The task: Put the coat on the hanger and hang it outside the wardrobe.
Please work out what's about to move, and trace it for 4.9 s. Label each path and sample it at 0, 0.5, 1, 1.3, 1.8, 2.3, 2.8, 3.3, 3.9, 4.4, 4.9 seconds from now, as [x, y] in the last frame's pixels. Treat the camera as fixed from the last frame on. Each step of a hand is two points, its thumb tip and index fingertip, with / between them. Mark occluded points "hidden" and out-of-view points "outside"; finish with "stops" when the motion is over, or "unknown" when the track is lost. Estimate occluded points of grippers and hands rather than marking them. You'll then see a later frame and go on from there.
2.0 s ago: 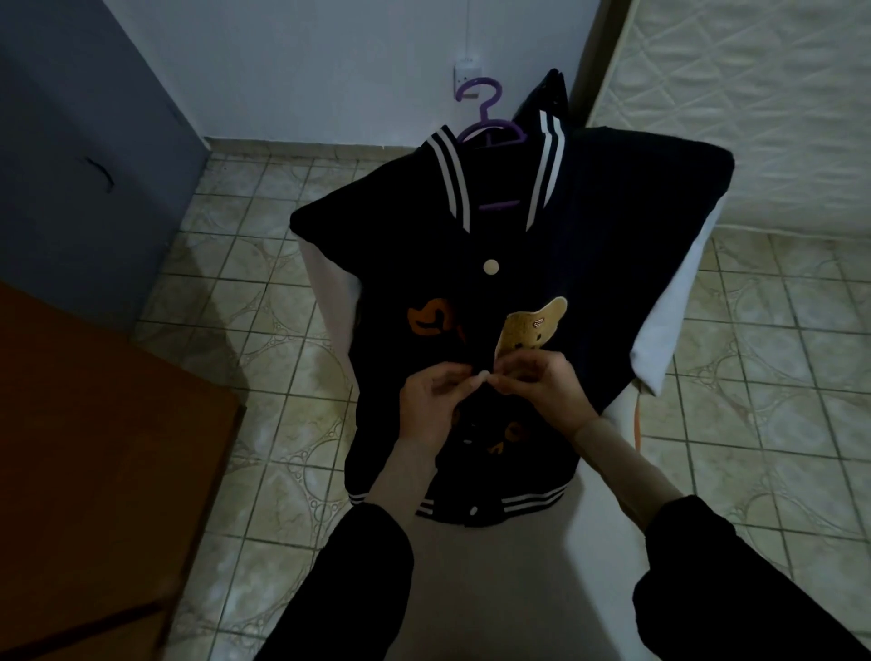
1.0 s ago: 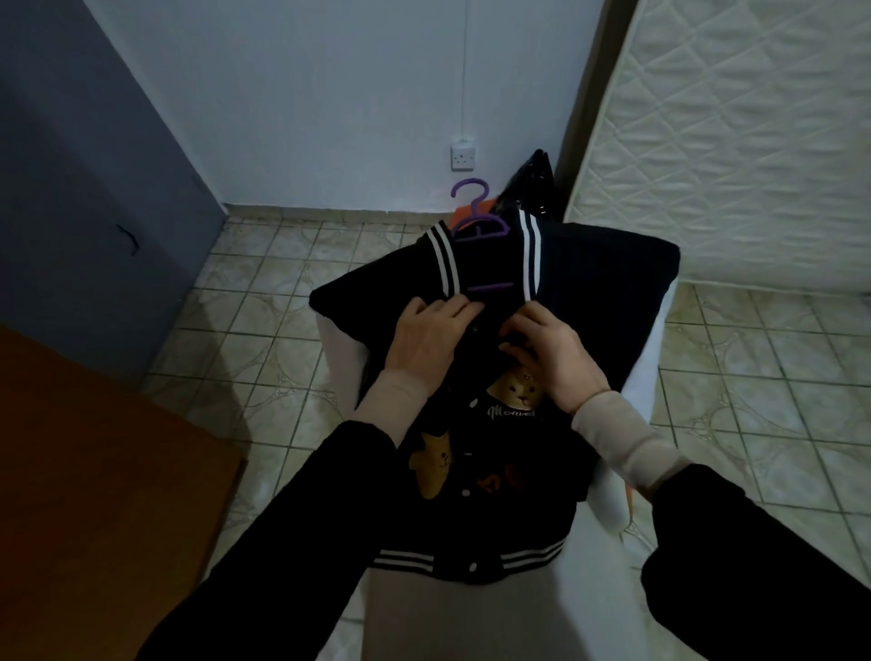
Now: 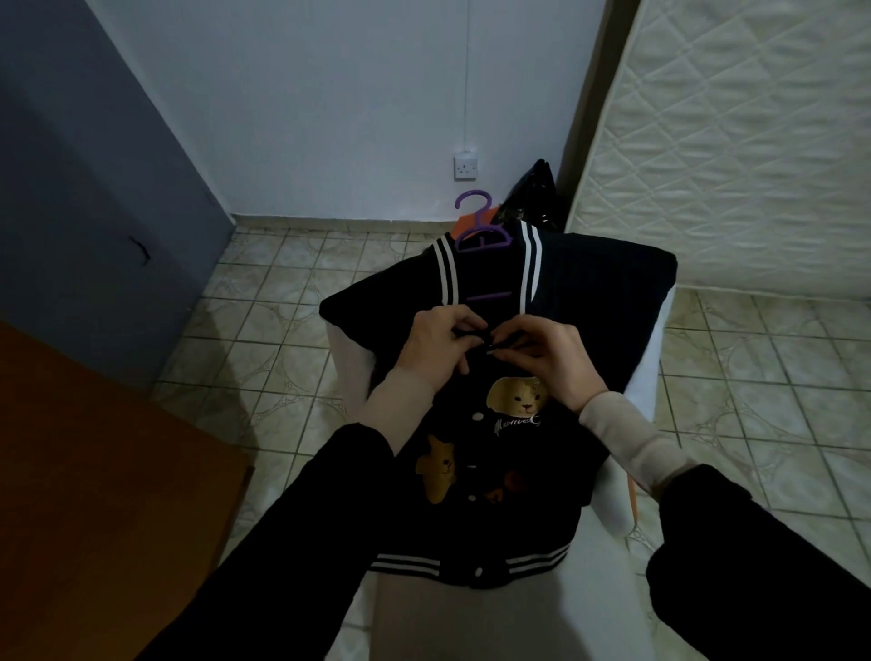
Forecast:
black varsity jacket with bear patches: [482, 403] [481, 402] [481, 403] [481, 401] [483, 401] [483, 400] [480, 387] [480, 389] [479, 349] [492, 195] [449, 104]
purple plastic hanger: [483, 234] [483, 234] [483, 234] [483, 234] [483, 234] [483, 234] [478, 231] [480, 215] [480, 44] outside hidden
left hand: [475, 340]/[483, 328] [475, 332]/[481, 320] [486, 339]/[482, 323] [483, 332]/[475, 324] [483, 340]/[479, 332] [471, 312]/[474, 296] [451, 222]/[451, 213] [462, 223]/[455, 215] [437, 45]/[435, 43] outside unknown
right hand: [494, 355]/[494, 342] [486, 341]/[494, 324] [483, 341]/[486, 330] [482, 341]/[483, 332] [482, 337]/[486, 333] [494, 315]/[487, 306] [494, 224]/[497, 209] [498, 211]/[499, 202] [523, 26]/[510, 15] outside unknown

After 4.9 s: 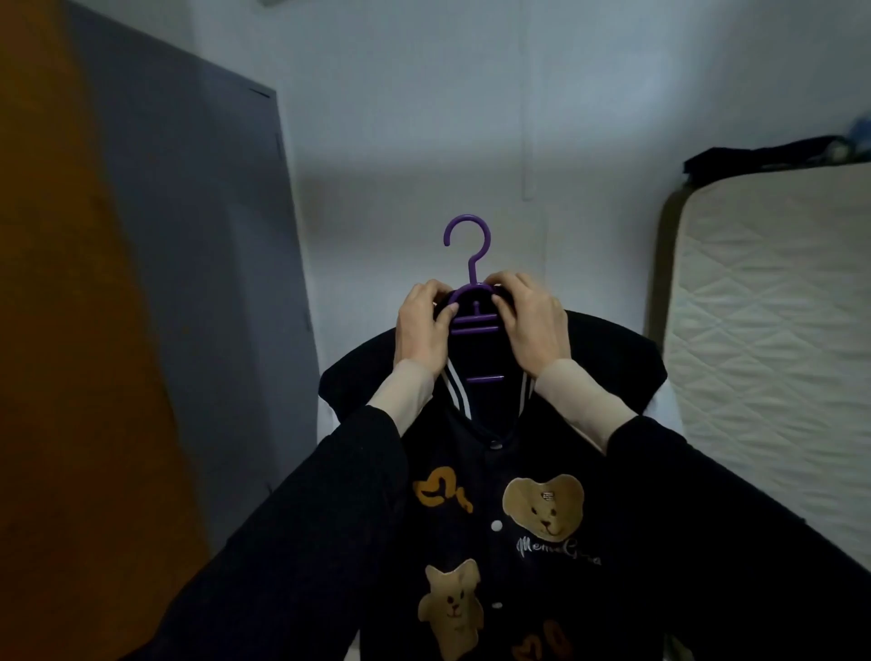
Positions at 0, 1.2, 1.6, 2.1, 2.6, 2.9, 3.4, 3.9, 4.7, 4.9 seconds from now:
black varsity jacket with bear patches: [497, 511] outside hidden hidden hidden hidden hidden hidden hidden hidden
purple plastic hanger: [474, 297] outside hidden hidden hidden hidden hidden hidden hidden hidden
left hand: [453, 303]/[455, 296] outside unknown
right hand: [495, 294]/[487, 285] outside unknown

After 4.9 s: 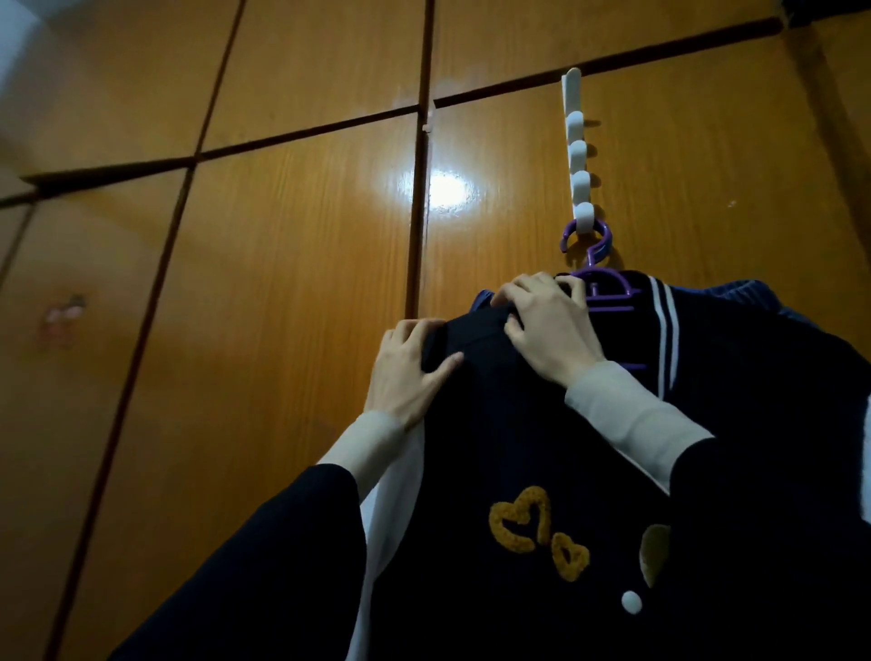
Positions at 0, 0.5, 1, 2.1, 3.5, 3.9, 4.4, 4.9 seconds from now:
black varsity jacket with bear patches: [599, 518] [590, 509] [574, 496] [631, 529] [631, 516] [622, 517] [603, 513] [594, 550]
left hand: [461, 351]/[445, 325] [434, 365]/[420, 331] [412, 327]/[418, 337] [582, 305]/[582, 287] [773, 274]/[746, 271] [766, 284]/[754, 291] [753, 284]/[737, 307] [730, 314]/[728, 291]
right hand: [511, 307]/[495, 295] [462, 330]/[457, 310] [449, 298]/[454, 303] [636, 295]/[621, 281] [799, 288]/[793, 290] [816, 316]/[818, 337] [809, 320]/[862, 374] [792, 348]/[787, 322]

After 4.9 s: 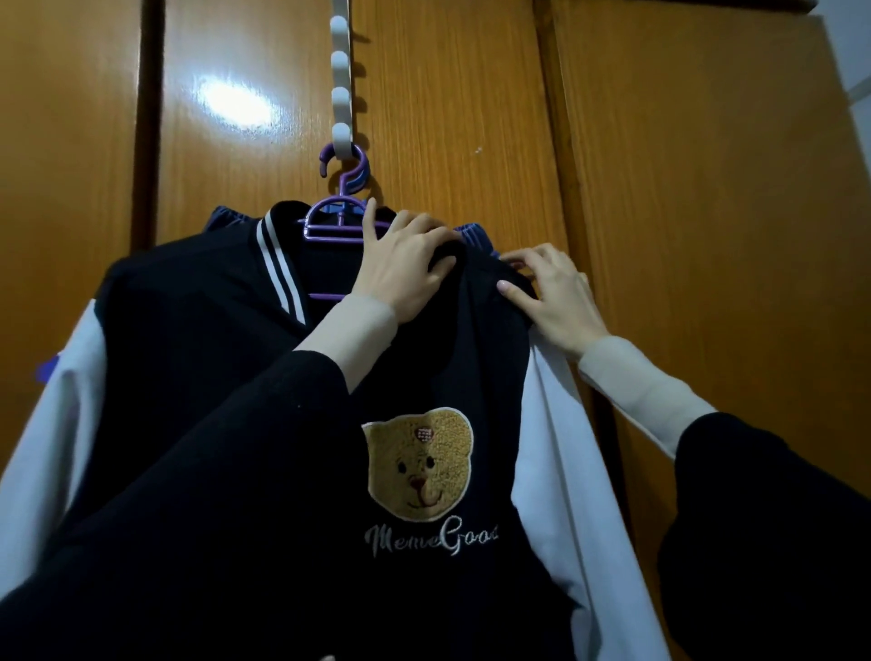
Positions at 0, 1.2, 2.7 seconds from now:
black varsity jacket with bear patches: [340, 470] [355, 548] [359, 543]
left hand: [456, 248]/[459, 228] [182, 635]/[168, 541] outside
right hand: [499, 278]/[501, 257] [509, 558]/[495, 479] outside

